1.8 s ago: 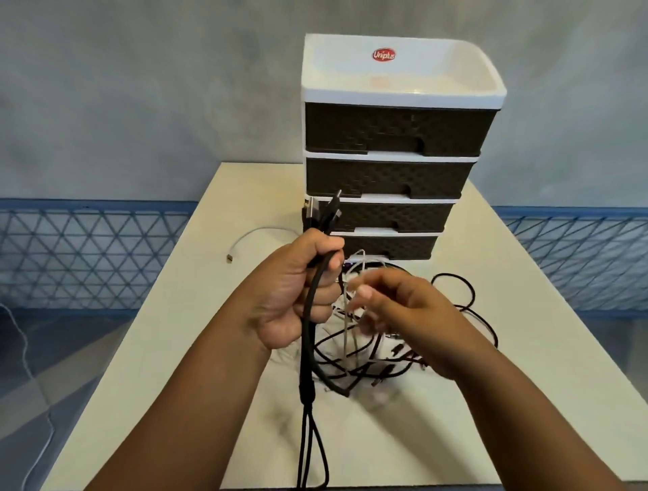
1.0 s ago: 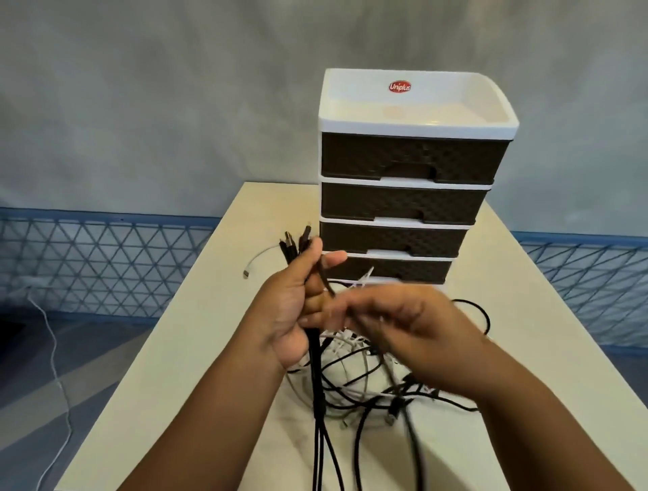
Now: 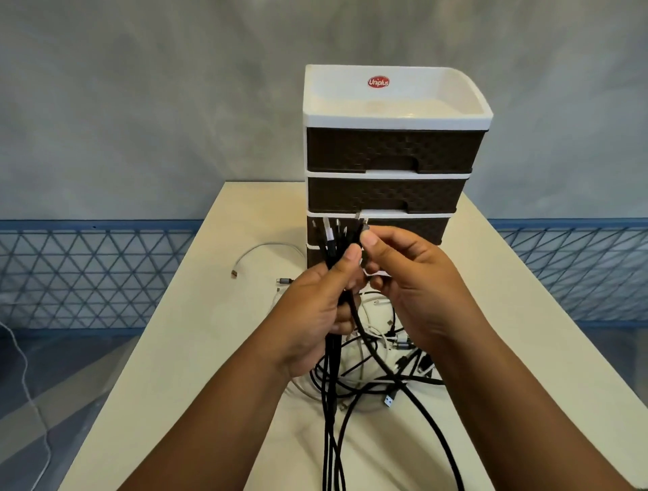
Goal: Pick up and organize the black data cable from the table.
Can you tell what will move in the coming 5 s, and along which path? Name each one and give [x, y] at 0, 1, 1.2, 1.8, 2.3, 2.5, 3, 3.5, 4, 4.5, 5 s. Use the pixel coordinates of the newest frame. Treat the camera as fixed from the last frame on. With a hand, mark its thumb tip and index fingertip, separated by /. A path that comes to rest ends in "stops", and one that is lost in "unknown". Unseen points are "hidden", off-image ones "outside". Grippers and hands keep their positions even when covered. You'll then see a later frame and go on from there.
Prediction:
bundle of black cables: [333, 339] [263, 296] [275, 320] [314, 317] [277, 272] [280, 284] [323, 364] outside outside outside outside
thick black braided cable: [397, 383] [331, 415] [345, 348] [326, 370] [262, 239] [259, 249] [303, 324] [414, 388] outside outside hidden
tangle of mostly white cables: [370, 349] [370, 349] [335, 332] [359, 344] [355, 327] stops
left hand: [358, 243]/[360, 283] [245, 192]/[248, 227] [297, 219]/[299, 246] [357, 230]/[367, 244] [270, 145]/[294, 157] [275, 142]/[304, 159] [309, 204]/[346, 213] [432, 400]/[466, 402] outside/[513, 488] [504, 485]/outside [484, 428]/outside
right hand: [366, 237]/[352, 233] [354, 383]/[344, 371] [391, 284]/[376, 278] [370, 262]/[375, 240] [378, 334]/[382, 323] [366, 349]/[368, 317] [456, 269]/[443, 305] outside/[477, 450] outside outside outside

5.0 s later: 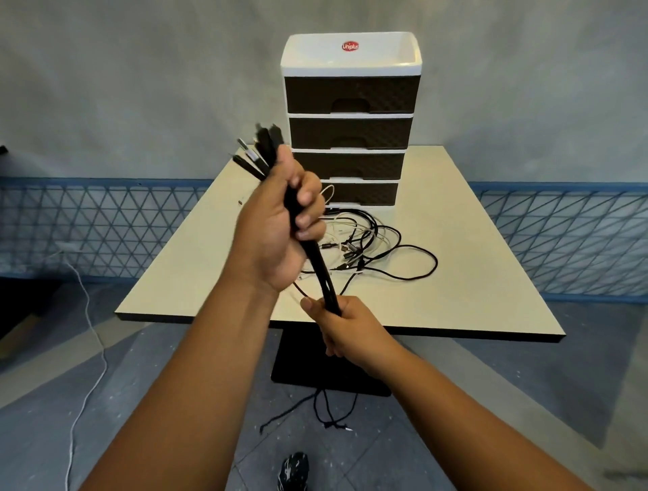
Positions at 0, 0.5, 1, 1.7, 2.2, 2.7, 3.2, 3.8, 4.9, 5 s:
bundle of black cables: [316, 261] [260, 244] [247, 233] [255, 212] [256, 215] [282, 222] [281, 215] [273, 229] [264, 227] [260, 226]
black multi-head splitter cable: [410, 247] [410, 247] [365, 217] [321, 314] [310, 295] [367, 277] [396, 271] [403, 243] [299, 309] [296, 316]
tangle of mostly white cables: [349, 239] [349, 239] [304, 240] [323, 259] [329, 221] [332, 216] [328, 219] [332, 230] [320, 237] [320, 237]
left hand: [291, 154]/[301, 188] [246, 159]/[242, 187] [251, 168]/[257, 178] [291, 165]/[289, 186] [282, 158]/[301, 177] [290, 150]/[306, 168] [296, 156]/[295, 166] [296, 175]/[294, 189] [291, 189]/[277, 195] [288, 188]/[272, 195]
right hand: [300, 296]/[320, 320] [322, 285]/[308, 274] [311, 190]/[297, 200] [319, 176]/[304, 200] [304, 138]/[306, 121] [311, 129]/[306, 115] [307, 116]/[311, 135] [355, 96]/[346, 111] [310, 203]/[302, 211] [318, 204]/[307, 202]

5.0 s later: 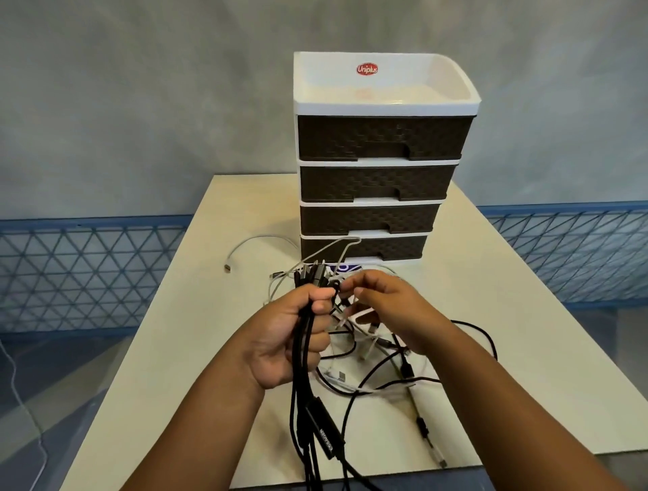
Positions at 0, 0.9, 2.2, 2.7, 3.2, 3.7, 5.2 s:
bundle of black cables: [301, 364] [325, 391] [351, 465] outside [361, 443] [370, 410] outside
black multi-head splitter cable: [326, 430] [406, 423] outside [378, 471] [395, 403] [371, 379] outside
tangle of mostly white cables: [354, 334] [354, 334] [354, 334] [354, 334] [390, 342] [365, 321] [365, 321]
left hand: [333, 293]/[312, 309] [371, 291]/[379, 312] [317, 326]/[333, 370] [308, 338]/[316, 393] [371, 299]/[397, 343] [403, 315]/[402, 337] outside
right hand: [357, 290]/[342, 288] [434, 242]/[428, 263] [452, 418]/[438, 436] [378, 419]/[357, 407] [417, 318]/[396, 304] [416, 331]/[407, 306] outside

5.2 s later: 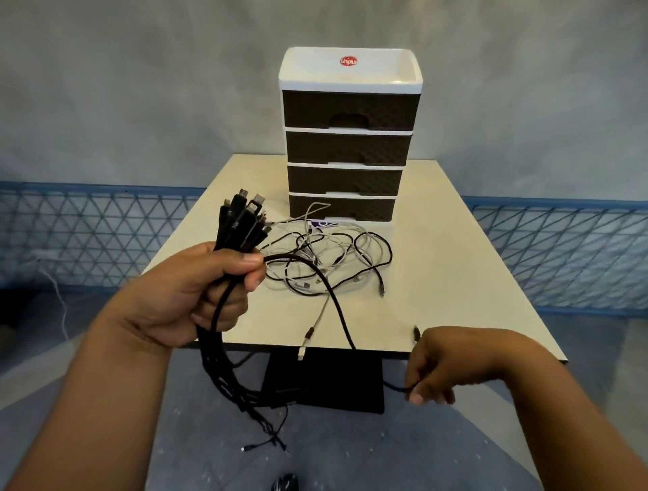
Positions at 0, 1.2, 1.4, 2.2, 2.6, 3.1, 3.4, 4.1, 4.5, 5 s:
bundle of black cables: [211, 339] [264, 321] [296, 319] [312, 277] [274, 247] [263, 223] [263, 216] [269, 224] [277, 234] [273, 231]
black multi-head splitter cable: [329, 289] [336, 395] [340, 407] [315, 336] [306, 310] [282, 290] [273, 283] hidden hidden hidden
black cable with gray plugs: [375, 265] [375, 265] [375, 265] [375, 265] [375, 265] [355, 282] [342, 240] [320, 216] [316, 193] [320, 223]
tangle of mostly white cables: [319, 255] [319, 255] [319, 255] [319, 255] [319, 255] [319, 255] [319, 255] [291, 211] [277, 197] [277, 197]
left hand: [258, 265]/[246, 284] [271, 193]/[287, 221] [306, 197]/[312, 231] [311, 162]/[286, 213] [265, 156]/[249, 198] [266, 147]/[249, 177] [271, 145]/[254, 170] [289, 166]/[297, 176] [306, 169]/[313, 196] [279, 161]/[291, 185]
right hand: [411, 400]/[410, 397] [355, 433]/[357, 433] [354, 406]/[342, 340] [298, 343]/[300, 330] [323, 291]/[320, 279] [384, 281]/[375, 278] [388, 186]/[382, 188] [336, 116]/[330, 114] [332, 91]/[322, 83] [374, 223]/[361, 228]

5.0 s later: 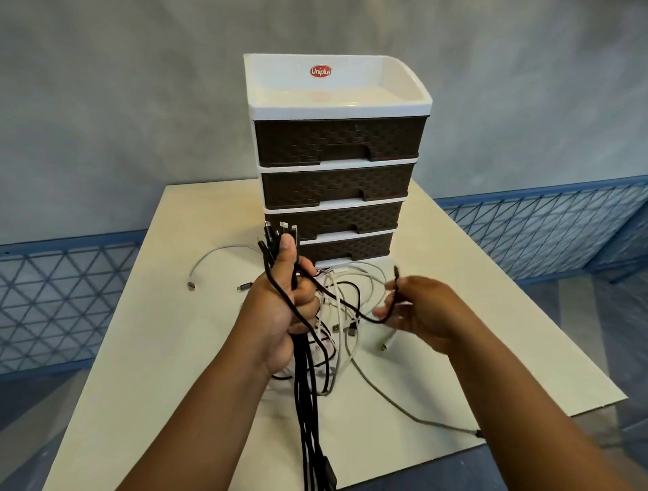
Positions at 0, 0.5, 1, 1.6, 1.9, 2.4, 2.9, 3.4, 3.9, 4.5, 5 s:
bundle of black cables: [302, 349] [303, 346] [295, 343] [287, 360] [307, 378] [310, 370] [271, 351] [226, 354] [214, 361] [265, 352] [269, 341]
black cable with gray plugs: [344, 302] [341, 305] [322, 309] [360, 246] [395, 272] [411, 440] [399, 440] [372, 434] [374, 413] [405, 280] [407, 229]
tangle of mostly white cables: [339, 319] [339, 319] [339, 319] [339, 319] [339, 319] [339, 319] [339, 319] [339, 319] [339, 319] [320, 309] [325, 296]
left hand: [285, 237]/[311, 269] [283, 228]/[308, 263] [259, 220]/[295, 255] [299, 242]/[324, 259] [344, 300]/[353, 278] [292, 241]/[319, 277] [220, 233]/[235, 275] [180, 232]/[177, 272] [194, 236]/[185, 288] [301, 249]/[303, 257] [292, 248]/[308, 248]
right hand: [403, 282]/[388, 290] [363, 309]/[365, 296] [332, 360]/[321, 347] [399, 221]/[388, 221] [425, 199]/[420, 190] [325, 292]/[321, 311] [323, 378]/[329, 413] [330, 416]/[316, 417] [342, 346]/[320, 342] [296, 177]/[285, 184] [358, 105]/[344, 124]

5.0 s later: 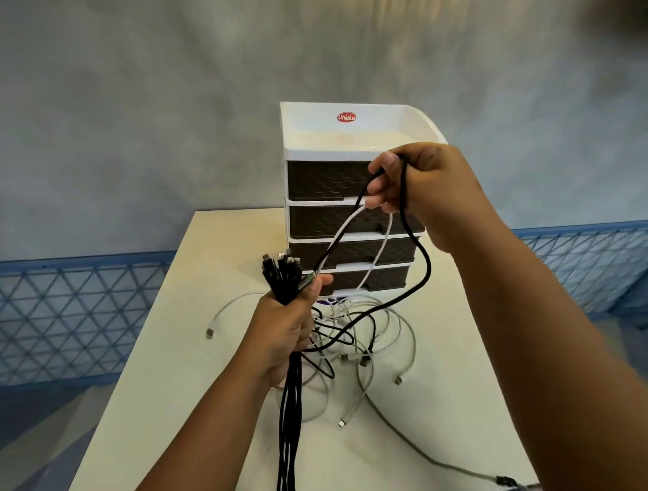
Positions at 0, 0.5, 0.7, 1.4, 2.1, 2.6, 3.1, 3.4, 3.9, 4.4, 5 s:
bundle of black cables: [294, 364] [290, 365] [288, 365] [301, 381] [279, 375] [276, 384] [270, 404] [259, 407] [264, 395] [261, 397] [264, 443]
black cable with gray plugs: [427, 265] [440, 282] [443, 298] [454, 349] [433, 315] [442, 371] [445, 411] [427, 417] [400, 335] [429, 383] [457, 467]
tangle of mostly white cables: [352, 324] [354, 327] [357, 329] [374, 340] [360, 338] [356, 348] [346, 364] [337, 370] [341, 352] [346, 357] [366, 389]
left hand: [319, 278]/[332, 279] [321, 285]/[326, 284] [320, 288]/[320, 283] [354, 313]/[349, 313] [296, 289]/[296, 290] [299, 298]/[299, 300] [303, 318]/[303, 318] [295, 321]/[293, 323] [296, 309]/[293, 313] [293, 309]/[292, 309] [283, 316]/[304, 330]
right hand: [384, 155]/[371, 171] [392, 185]/[380, 204] [401, 196]/[385, 210] [386, 263]/[386, 263] [446, 225]/[439, 237] [451, 336]/[463, 344] [319, 357]/[327, 354] [316, 347]/[319, 363] [372, 227]/[357, 252] [444, 203]/[426, 216] [479, 341]/[474, 349]

